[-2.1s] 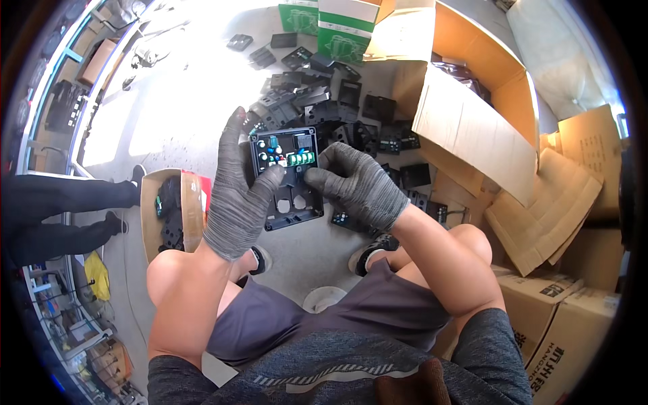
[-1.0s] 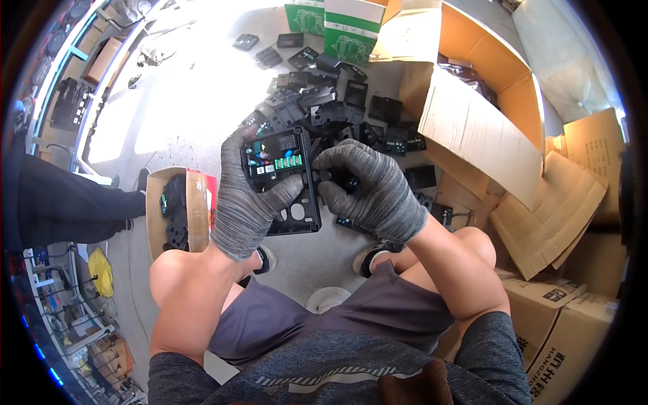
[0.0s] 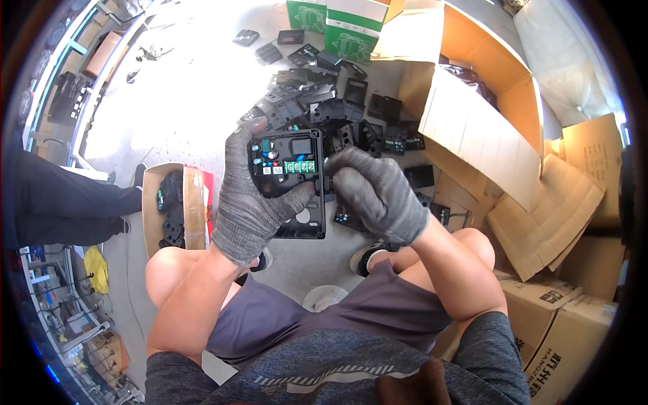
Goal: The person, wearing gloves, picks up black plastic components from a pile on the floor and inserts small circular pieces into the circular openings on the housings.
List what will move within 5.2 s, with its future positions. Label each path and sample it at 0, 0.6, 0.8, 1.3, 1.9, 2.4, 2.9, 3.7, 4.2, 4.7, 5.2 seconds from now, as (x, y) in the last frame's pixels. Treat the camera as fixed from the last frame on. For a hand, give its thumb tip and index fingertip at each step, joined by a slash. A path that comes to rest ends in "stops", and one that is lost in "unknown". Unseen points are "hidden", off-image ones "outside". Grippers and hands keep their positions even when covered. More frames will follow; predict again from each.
black plastic housing with circuit board: (288, 184) (290, 186) (291, 188) (289, 187) (291, 194) (307, 213) (150, 208) hidden hidden hidden hidden
small black cable gland: (329, 183) (332, 187) (332, 187) (331, 188) (327, 196) hidden hidden hidden hidden hidden hidden
small black cable gland: hidden hidden hidden hidden hidden hidden hidden hidden hidden (492, 204) (362, 154)
left hand: (315, 188)/(267, 120) (317, 189)/(272, 121) (315, 197)/(276, 123) (318, 196)/(279, 126) (316, 204)/(276, 129) (313, 226)/(292, 164) (148, 198)/(136, 199) (269, 213)/(271, 200) (301, 213)/(299, 199) (417, 184)/(420, 170) (359, 170)/(360, 136)
right hand: (328, 190)/(333, 170) (337, 197)/(328, 170) (328, 197)/(332, 178) (333, 194)/(330, 174) (329, 194)/(322, 186) (331, 205)/(329, 224) (311, 240)/(311, 222) (434, 248)/(431, 244) (438, 231)/(443, 231) (492, 211)/(500, 191) (381, 153)/(372, 136)

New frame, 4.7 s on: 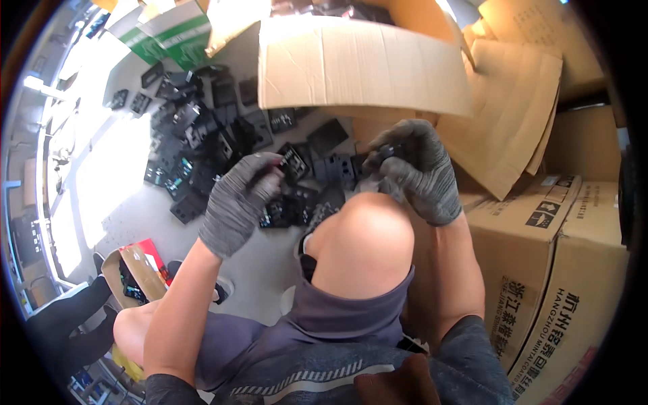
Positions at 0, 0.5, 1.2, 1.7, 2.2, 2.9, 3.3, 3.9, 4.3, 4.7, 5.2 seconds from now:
small black cable gland: (386, 153) (147, 224) (151, 245) (155, 218) (161, 191) (157, 227) (152, 232) (157, 237) (163, 232) hidden hidden
left hand: (277, 177)/(279, 157) (162, 234)/(135, 210) (169, 253)/(147, 229) (191, 219)/(175, 184) (171, 203)/(152, 181) (161, 235)/(146, 216) (159, 241)/(144, 224) (167, 244)/(150, 225) (174, 238)/(158, 217) (195, 188)/(188, 184) (178, 180)/(176, 168)
right hand: (389, 164)/(393, 128) (149, 219)/(141, 203) (143, 239)/(149, 234) (150, 190)/(164, 192) (151, 179)/(174, 181) (162, 243)/(174, 237) (136, 228)/(146, 225) (150, 210)/(149, 225) (154, 223)/(176, 235) (186, 125)/(196, 129) (187, 139)/(198, 137)

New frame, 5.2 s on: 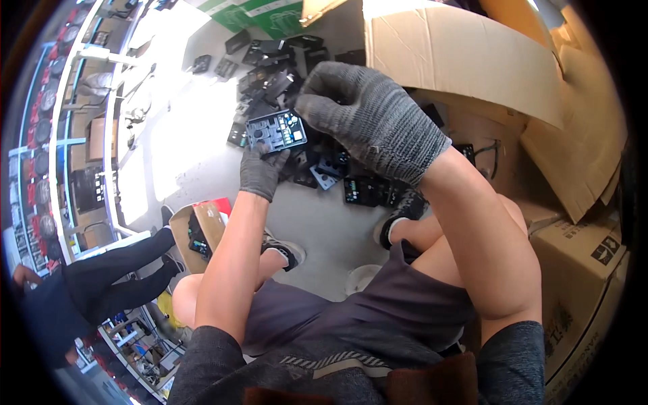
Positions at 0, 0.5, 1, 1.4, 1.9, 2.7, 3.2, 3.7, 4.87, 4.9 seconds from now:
black plastic housing with circuit board: (276, 133) (230, 176) (240, 187) (241, 195) (237, 206) (232, 210) (229, 221) (225, 222) (233, 224) (233, 224)
small black cable gland: hidden hidden hidden hidden (268, 195) (245, 203) (258, 204) (259, 205) (260, 217) (261, 217)
left hand: (267, 144)/(265, 132) (219, 206)/(193, 147) (238, 178)/(222, 162) (243, 188)/(220, 174) (239, 195)/(234, 172) (237, 201)/(216, 180) (246, 212)/(192, 176) (240, 213)/(188, 176) (251, 221)/(193, 175) (251, 221)/(194, 175)
right hand: (299, 103)/(308, 104) (265, 141)/(276, 157) (256, 160)/(270, 158) (259, 178)/(277, 172) (276, 201)/(257, 190) (254, 207)/(234, 190) (249, 204)/(262, 199) (263, 213)/(263, 200) (258, 223)/(257, 205) (260, 224)/(256, 205)

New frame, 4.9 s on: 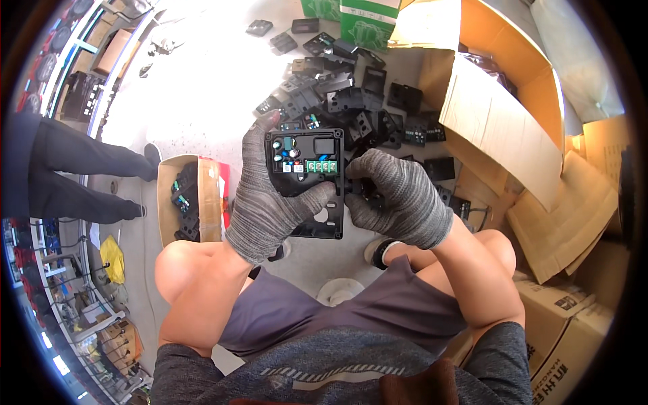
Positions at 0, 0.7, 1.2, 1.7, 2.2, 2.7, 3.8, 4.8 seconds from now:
black plastic housing with circuit board: (306, 183) (310, 188) (321, 201) (270, 202) (185, 190) hidden hidden hidden
small black cable gland: (353, 186) (354, 187) (315, 194) (295, 198) hidden hidden hidden hidden
left hand: (331, 188)/(281, 113) (340, 194)/(288, 124) (336, 214)/(295, 145) (281, 195)/(266, 178) (207, 190)/(199, 185) (334, 215)/(335, 201) (358, 223)/(362, 189) (347, 193)/(335, 159)
right hand: (349, 193)/(353, 173) (350, 193)/(357, 186) (350, 197)/(355, 214) (337, 214)/(343, 192) (385, 142)/(391, 129) (485, 219)/(483, 214) (393, 225)/(395, 216) (437, 279)/(438, 277)

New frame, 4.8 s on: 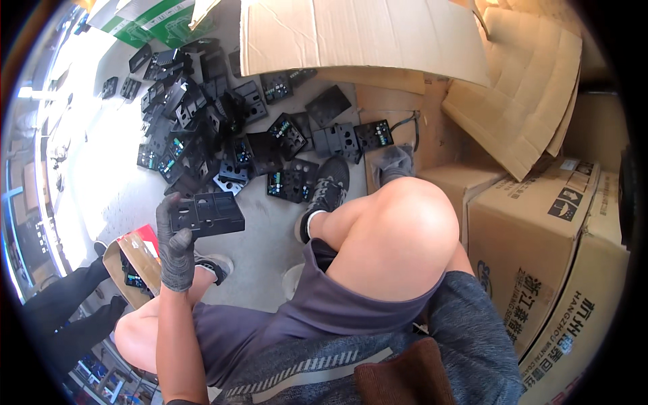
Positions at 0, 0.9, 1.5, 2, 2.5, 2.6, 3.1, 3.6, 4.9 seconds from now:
black plastic housing with circuit board: (208, 215) (140, 277) hidden hidden hidden hidden hidden hidden (162, 274)
small black cable gland: hidden (125, 236) (118, 232) (133, 225) (120, 230) (124, 228) (133, 231) (120, 237) (131, 214)
left hand: (187, 226)/(179, 189) (141, 264)/(107, 224) (129, 245)/(110, 222) (139, 239)/(122, 214) (130, 241)/(113, 218) (132, 240)/(117, 218) (142, 244)/(127, 222) (137, 241)/(121, 222) (142, 243)/(137, 212)
right hand: (399, 216)/(400, 212) (134, 259)/(115, 212) (112, 236)/(125, 225) (128, 237)/(123, 182) (131, 265)/(109, 207) (135, 264)/(114, 206) (120, 250)/(125, 201) (102, 256)/(102, 225) (177, 245)/(133, 240)

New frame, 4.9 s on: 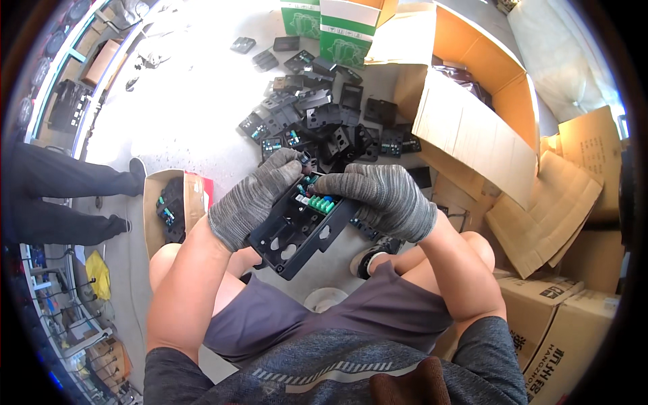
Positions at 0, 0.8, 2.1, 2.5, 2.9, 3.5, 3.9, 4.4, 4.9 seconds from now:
black plastic housing with circuit board: (304, 223) (296, 178) (323, 227) (325, 218) (306, 204) (275, 183) (283, 190) (288, 194) (291, 198)
small black cable gland: (304, 161) hidden (313, 163) (333, 119) (356, 123) (326, 179) (325, 188) (330, 191) (327, 196)
left hand: (297, 188)/(306, 164) (274, 142)/(271, 130) (329, 190)/(316, 154) (350, 220)/(316, 146) (331, 201)/(284, 131) (295, 177)/(243, 110) (305, 185)/(250, 114) (314, 193)/(269, 122) (310, 197)/(271, 125)
right hand: (346, 208)/(318, 181) (331, 182)/(335, 169) (324, 182)/(310, 142) (341, 129)/(334, 115) (367, 128)/(361, 112) (329, 191)/(322, 166) (327, 199)/(327, 172) (328, 204)/(327, 176) (324, 191)/(326, 183)

